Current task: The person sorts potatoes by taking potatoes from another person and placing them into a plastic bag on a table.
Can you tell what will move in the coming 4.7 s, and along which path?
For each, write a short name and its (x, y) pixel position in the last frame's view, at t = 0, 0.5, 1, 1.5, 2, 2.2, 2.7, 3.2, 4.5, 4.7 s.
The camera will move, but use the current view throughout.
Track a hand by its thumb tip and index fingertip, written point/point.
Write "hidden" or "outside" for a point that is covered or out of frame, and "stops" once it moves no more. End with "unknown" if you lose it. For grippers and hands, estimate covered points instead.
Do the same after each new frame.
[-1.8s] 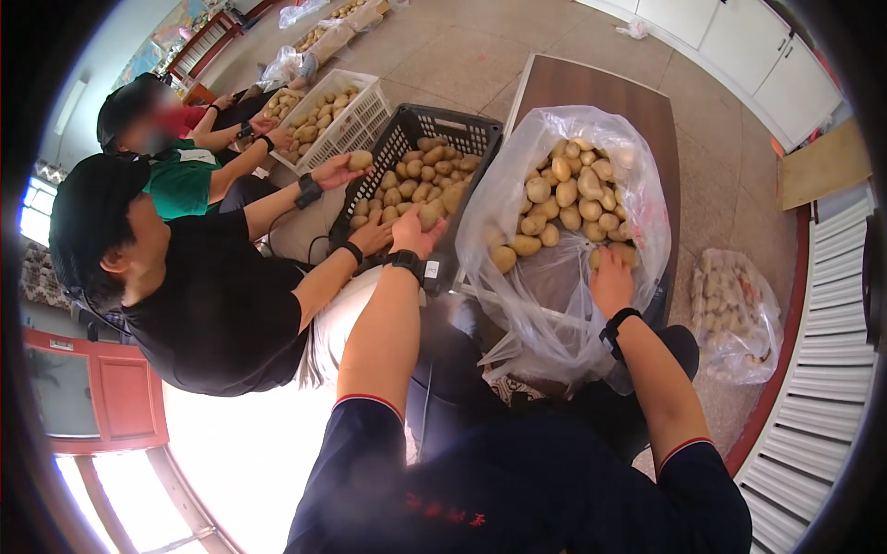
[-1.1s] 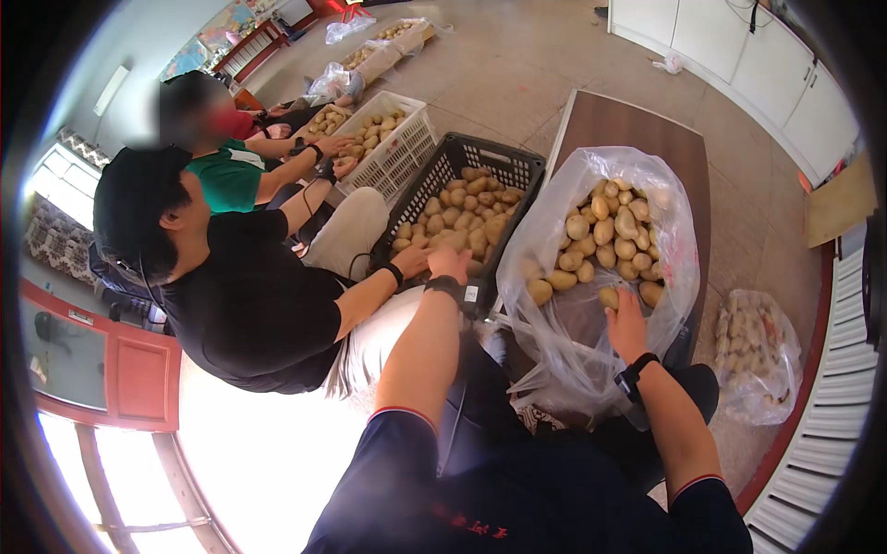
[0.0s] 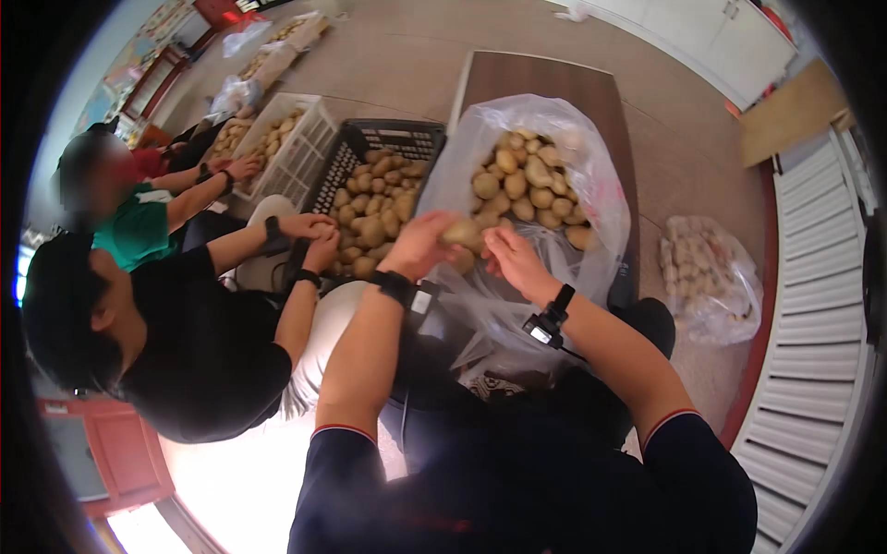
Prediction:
long yellow potato: (462, 233) (387, 213) (370, 228) hidden hidden hidden hidden hidden hidden hidden
long yellow potato: (582, 237) (577, 235) (572, 233) (563, 248) (557, 247) (544, 240) (504, 251) (485, 240) (380, 233) hidden
left hand: (452, 214)/(459, 218) (373, 208)/(381, 207) (375, 227)/(376, 223) (371, 222)/(373, 222) (380, 214)/(382, 214) (404, 204)/(406, 203) (481, 228)/(481, 236) (480, 223)/(484, 232) (381, 230)/(379, 229) (372, 229)/(377, 225)
right hand: (491, 237)/(484, 240) (567, 239)/(577, 221) (574, 243)/(582, 225) (564, 263)/(570, 237) (553, 256)/(563, 232) (538, 246)/(543, 238) (523, 230)/(513, 260) (519, 235)/(520, 242) (592, 224)/(596, 225) (584, 232)/(608, 227)

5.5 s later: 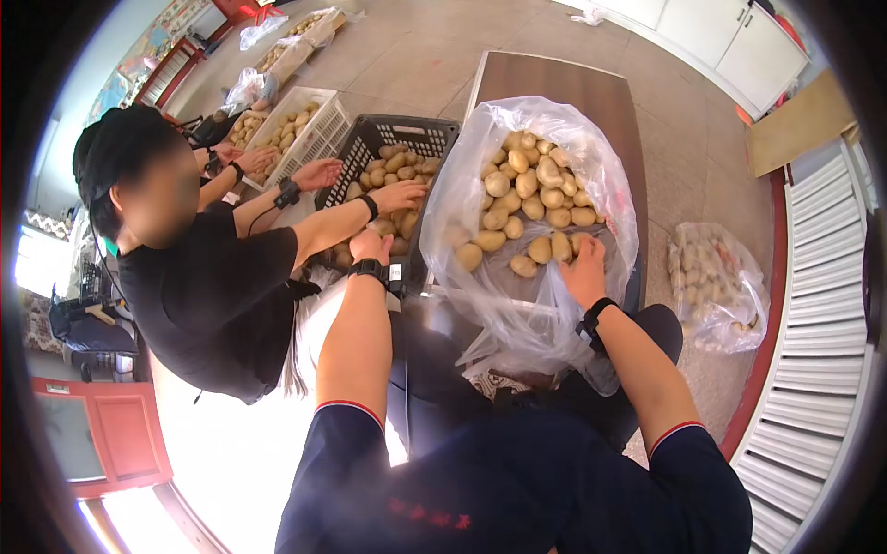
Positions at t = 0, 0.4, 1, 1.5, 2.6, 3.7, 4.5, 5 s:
yellow potato: (561, 247) (561, 247) (562, 249) (508, 238) (412, 208) hidden hidden hidden
yellow potato: (524, 266) (524, 266) (524, 266) (524, 266) (518, 262) (531, 268) (465, 247) (416, 219)
left hand: (391, 233)/(375, 243) (391, 210)/(396, 210) (441, 207)/(445, 208) (488, 221)/(489, 227) (410, 207)/(405, 202) (393, 232)/(385, 234) (467, 226)/(476, 231) (409, 207)/(417, 208)
right hand: (566, 264)/(583, 237) (567, 271)/(587, 252) (566, 247)/(571, 240) (510, 235)/(505, 235) (516, 278)/(516, 252) (526, 272)/(522, 267) (473, 238)/(477, 258) (537, 260)/(537, 240)

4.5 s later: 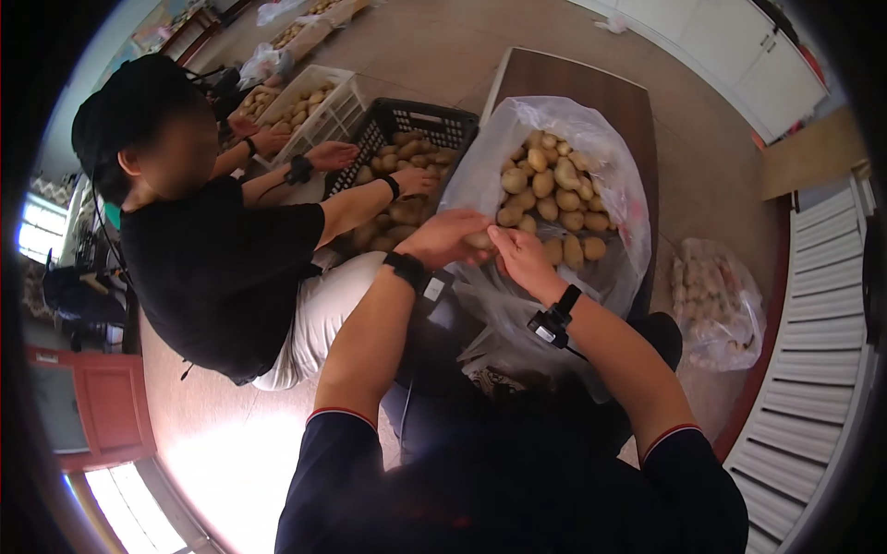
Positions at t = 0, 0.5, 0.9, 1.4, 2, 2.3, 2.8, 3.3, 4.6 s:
yellow potato: (480, 241) (431, 208) (409, 211) hidden hidden hidden hidden hidden hidden
yellow potato: (552, 252) (550, 250) (543, 262) (545, 263) (524, 247) (499, 237) (496, 236) (439, 202) hidden
long yellow potato: (572, 251) (572, 251) (572, 251) (572, 251) (572, 251) (572, 251) (572, 251) (570, 246) (565, 270)
left hand: (487, 220)/(494, 226) (426, 195)/(434, 197) (403, 207)/(404, 199) (395, 205)/(396, 203) (458, 199)/(460, 200) (490, 216)/(496, 224) (501, 216)/(504, 229) (433, 186)/(443, 192) (402, 202)/(404, 203)
right hand: (492, 233)/(493, 254) (550, 261)/(551, 241) (544, 278)/(544, 254) (544, 277)/(548, 257) (531, 248)/(523, 240) (504, 234)/(499, 241) (519, 231)/(517, 246) (568, 259)/(572, 242) (569, 284)/(570, 262)

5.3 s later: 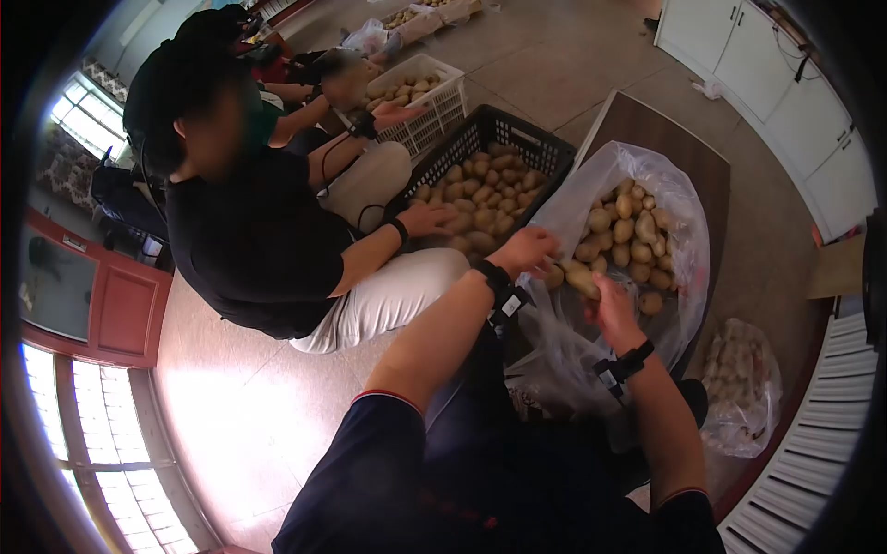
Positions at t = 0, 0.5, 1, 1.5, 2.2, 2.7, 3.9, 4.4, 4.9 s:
long yellow potato: (581, 278) (582, 264) (536, 216) (499, 214) hidden hidden hidden hidden hidden
round yellow potato: (651, 302) (651, 302) (651, 302) (653, 297) (631, 297) (586, 258) (492, 210) hidden hidden
left hand: (556, 241)/(558, 246) (586, 252)/(586, 265) (527, 202)/(535, 208) (486, 207)/(491, 206) (501, 201)/(502, 203) (574, 229)/(573, 232) (491, 200)/(496, 203) (488, 201)/(492, 205) (500, 224)/(485, 216)
right hand: (598, 272)/(585, 283) (602, 248)/(589, 269) (611, 292)/(611, 291) (643, 309)/(649, 291) (625, 305)/(635, 289) (600, 245)/(589, 248) (573, 281)/(575, 246) (577, 287)/(582, 268) (600, 307)/(604, 291)

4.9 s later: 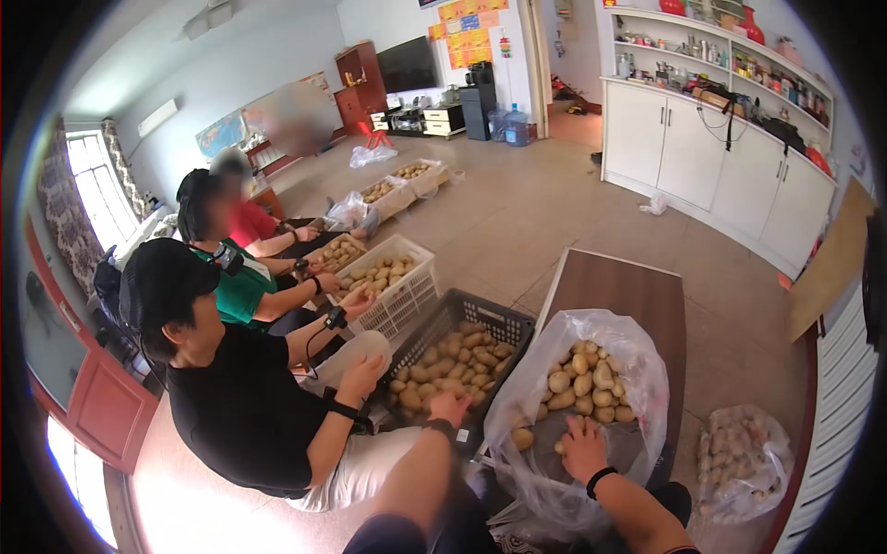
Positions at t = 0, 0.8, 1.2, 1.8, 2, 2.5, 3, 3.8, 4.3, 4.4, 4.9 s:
round yellow potato: (561, 446) (570, 450) (559, 433) (523, 424) (506, 409) (466, 396) hidden hidden hidden hidden hidden
yellow potato: hidden (509, 451) (509, 451) (509, 451) (509, 451) (549, 443) (548, 443) (538, 436) (493, 440) (485, 438) (486, 401)
left hand: (471, 399)/(458, 393) (471, 386)/(474, 386) (506, 395)/(507, 398) (525, 407)/(529, 417) (507, 393)/(513, 402) (455, 387)/(462, 388) (459, 402)/(443, 405) (515, 391)/(517, 395) (543, 410)/(545, 423) (532, 407)/(536, 416) (469, 382)/(477, 387)
right hand: (567, 454)/(569, 440) (569, 462)/(576, 440) (550, 440)/(555, 436) (529, 435)/(531, 424) (536, 442)/(539, 431) (559, 458)/(557, 439) (560, 465)/(555, 444) (556, 440)/(552, 421) (550, 415)/(544, 427) (555, 415)/(548, 427) (577, 446)/(582, 426)

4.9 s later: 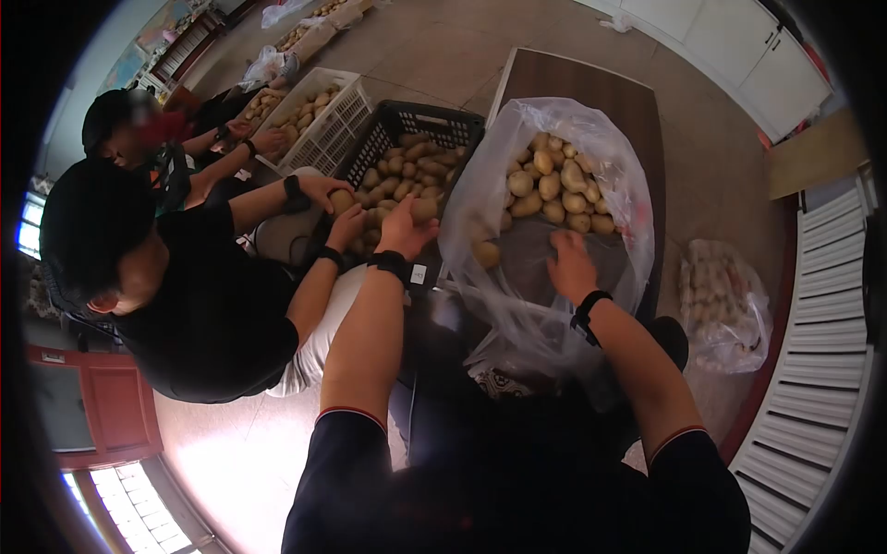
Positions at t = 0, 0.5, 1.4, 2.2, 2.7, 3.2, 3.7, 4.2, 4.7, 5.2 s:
round yellow potato: hidden (551, 252) (547, 259) (474, 225) (412, 212) hidden hidden hidden hidden hidden
yellow potato: hidden hidden hidden hidden hidden hidden hidden hidden (541, 258) (495, 239)
left hand: (412, 195)/(423, 200) (403, 207)/(405, 199) (389, 208)/(392, 212) (472, 206)/(483, 217) (404, 199)/(413, 202) (428, 189)/(433, 192) (470, 213)/(472, 216) (462, 216)/(459, 217) (477, 222)/(477, 225) (500, 215)/(507, 233)
right hand: (553, 261)/(556, 237) (554, 268)/(552, 245) (541, 262)/(545, 249) (493, 220)/(484, 230) (500, 262)/(497, 242) (487, 255)/(476, 235) (480, 255)/(473, 242) (509, 278)/(500, 263) (529, 267)/(541, 248) (493, 240)/(494, 241)

